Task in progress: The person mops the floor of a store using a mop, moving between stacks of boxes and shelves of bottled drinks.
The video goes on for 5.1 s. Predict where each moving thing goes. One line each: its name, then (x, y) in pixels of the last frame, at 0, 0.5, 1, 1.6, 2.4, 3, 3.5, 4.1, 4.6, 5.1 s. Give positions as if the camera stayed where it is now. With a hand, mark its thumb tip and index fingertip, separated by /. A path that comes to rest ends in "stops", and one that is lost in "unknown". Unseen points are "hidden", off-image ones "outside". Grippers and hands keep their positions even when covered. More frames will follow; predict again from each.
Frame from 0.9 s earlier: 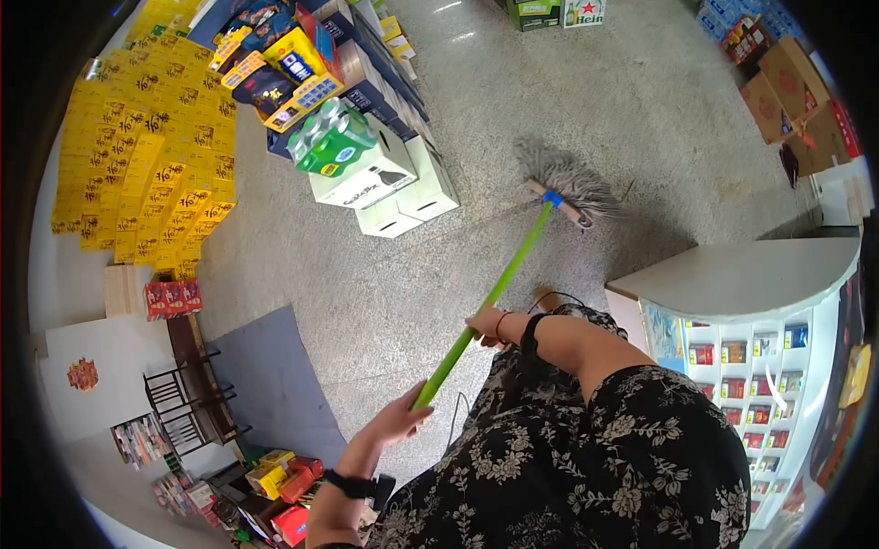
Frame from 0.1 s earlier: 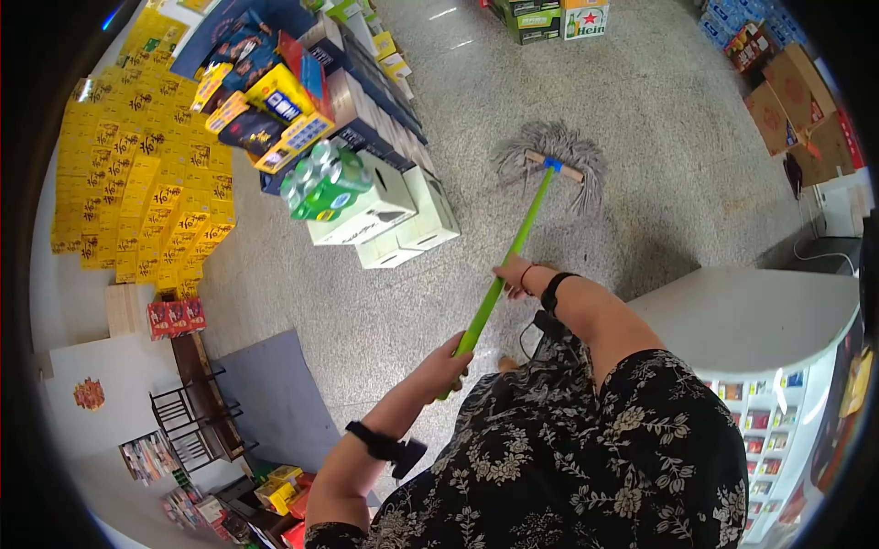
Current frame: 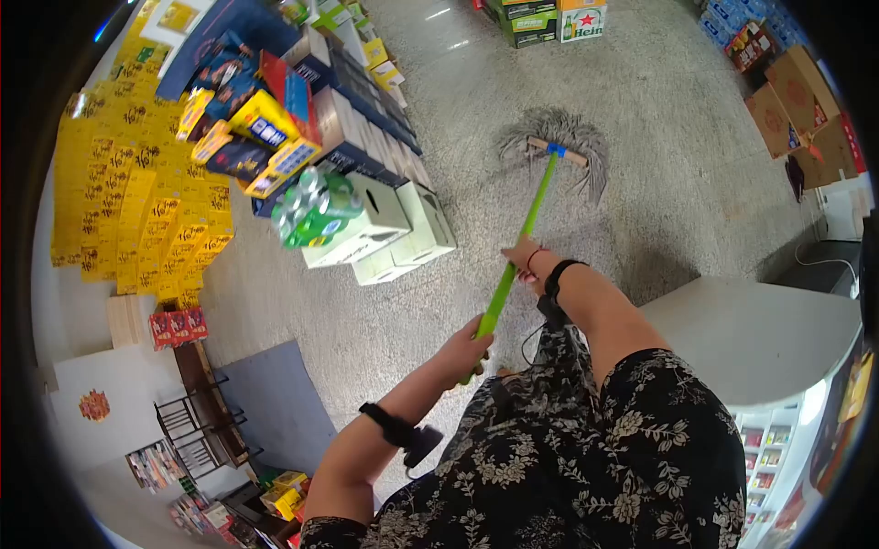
string mop with green handle: (532, 215) (562, 110) (507, 203) (465, 292) (474, 67) (464, 129) (473, 223) (490, 68) (482, 26) (462, 112)
left hand: (492, 337)/(491, 322) (564, 172)/(558, 175) (457, 353)/(445, 329) (423, 461)/(418, 436) (488, 108)/(484, 115) (449, 257)/(436, 248) (429, 405)/(419, 379) (492, 122)/(487, 127) (490, 51)/(487, 60) (450, 231)/(442, 229)
right hand: (504, 253)/(510, 265) (556, 149)/(556, 150) (482, 266)/(489, 253) (447, 359)/(461, 370) (473, 107)/(483, 101) (441, 205)/(458, 182) (444, 312)/(464, 312) (476, 107)/(490, 112) (472, 62)/(484, 63) (452, 180)/(463, 182)

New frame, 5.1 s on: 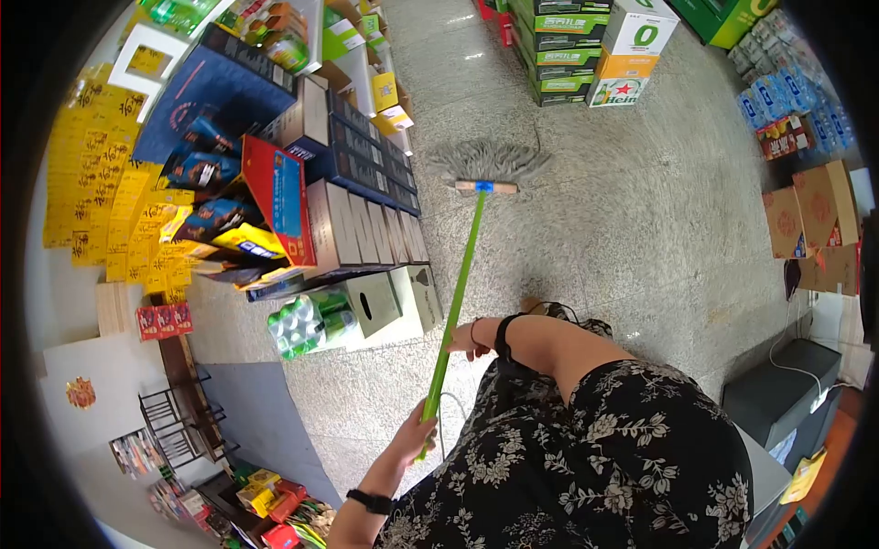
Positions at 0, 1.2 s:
string mop with green handle: (466, 266) (452, 69)
left hand: (436, 420)/(430, 401) (452, 110)/(451, 114)
right hand: (444, 350)/(455, 338) (443, 117)/(455, 118)

